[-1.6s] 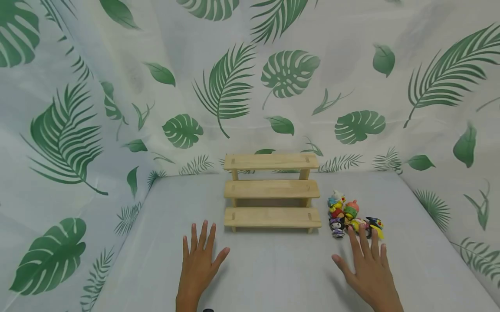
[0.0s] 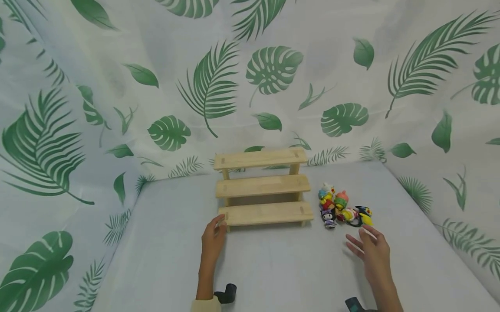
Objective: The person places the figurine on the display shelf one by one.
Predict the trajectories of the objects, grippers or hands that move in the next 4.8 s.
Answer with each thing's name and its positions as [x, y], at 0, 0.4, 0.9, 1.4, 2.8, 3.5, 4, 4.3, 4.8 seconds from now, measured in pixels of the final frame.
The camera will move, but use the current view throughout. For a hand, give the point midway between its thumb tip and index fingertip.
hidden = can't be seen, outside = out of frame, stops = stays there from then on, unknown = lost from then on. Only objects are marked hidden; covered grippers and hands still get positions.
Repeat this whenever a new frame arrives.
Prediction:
yellow Pikachu figurine with dark hat: [365, 216] [365, 216] [365, 216] [365, 215] [363, 218] [362, 220] [362, 219] [362, 220] [361, 225]
right hand: [372, 225] [386, 222] [384, 217] [379, 217] [369, 219] stops

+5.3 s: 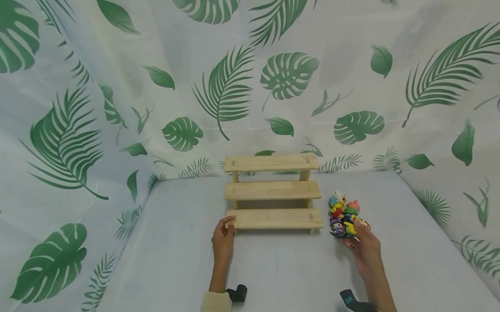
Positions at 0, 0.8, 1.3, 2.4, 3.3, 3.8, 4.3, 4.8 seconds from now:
yellow Pikachu figurine with dark hat: [354, 227] [305, 180] [276, 159] [253, 158] [251, 159] stops
left hand: [242, 220] [242, 221] [242, 220] [241, 219] [237, 196] [236, 192] stops
right hand: [360, 218] [311, 183] [282, 163] [262, 161] [259, 162] stops

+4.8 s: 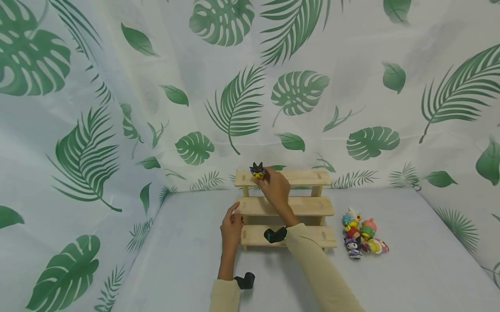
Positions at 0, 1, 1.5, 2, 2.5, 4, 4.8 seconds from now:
right hand: [267, 175] [269, 175] [270, 176] [274, 177] [282, 183] [401, 228] [390, 240]

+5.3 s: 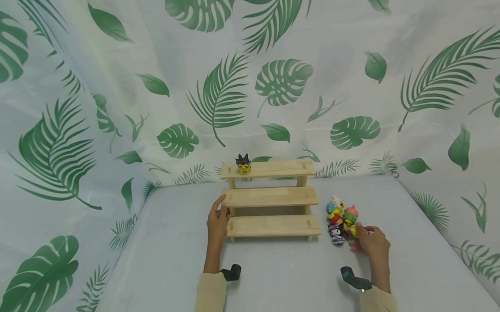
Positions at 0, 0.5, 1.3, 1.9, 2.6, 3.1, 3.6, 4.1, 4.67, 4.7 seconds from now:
pink bear figurine with red hat: [357, 231] [356, 231] [362, 219] [350, 205] [324, 176] [300, 160] [293, 159] stops
right hand: [371, 226] [369, 227] [371, 212] [355, 203] [328, 177] [306, 160] [299, 159] stops

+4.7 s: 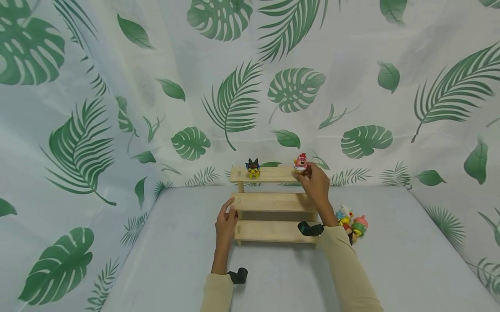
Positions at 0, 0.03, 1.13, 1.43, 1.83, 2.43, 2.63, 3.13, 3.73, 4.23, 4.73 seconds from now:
black and purple Kuromi figurine: [346, 242] [346, 242] [346, 242] [346, 242] [346, 242] [346, 242] [346, 242] [346, 238] [348, 240] [348, 233] [339, 213]
right hand: [307, 169] [307, 169] [306, 168] [310, 169] [335, 206] [367, 244] [364, 242] [357, 238] [361, 240] [358, 232] [343, 214]

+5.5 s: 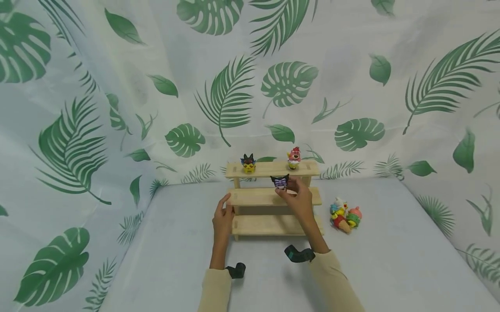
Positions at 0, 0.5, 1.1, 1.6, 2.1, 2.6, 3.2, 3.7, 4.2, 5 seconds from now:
black and purple Kuromi figurine: [280, 183] [262, 187] [251, 190] stops
right hand: [289, 184] [270, 188] [260, 191] stops

